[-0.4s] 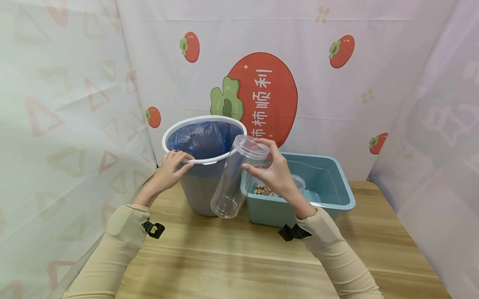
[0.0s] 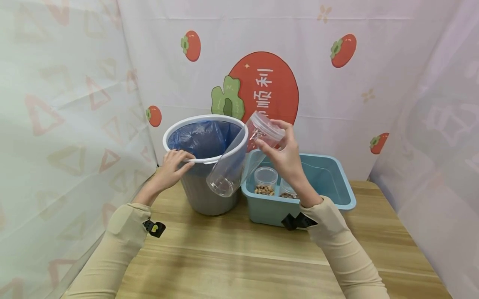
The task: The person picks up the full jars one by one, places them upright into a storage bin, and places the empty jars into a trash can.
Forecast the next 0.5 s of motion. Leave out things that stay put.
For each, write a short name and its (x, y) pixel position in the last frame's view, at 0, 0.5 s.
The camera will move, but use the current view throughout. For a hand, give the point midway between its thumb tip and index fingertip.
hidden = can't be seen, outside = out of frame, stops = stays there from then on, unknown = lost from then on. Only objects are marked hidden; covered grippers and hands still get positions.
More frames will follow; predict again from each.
tall empty clear plastic jar with lid: (243, 154) (244, 130)
right hand: (264, 131) (271, 111)

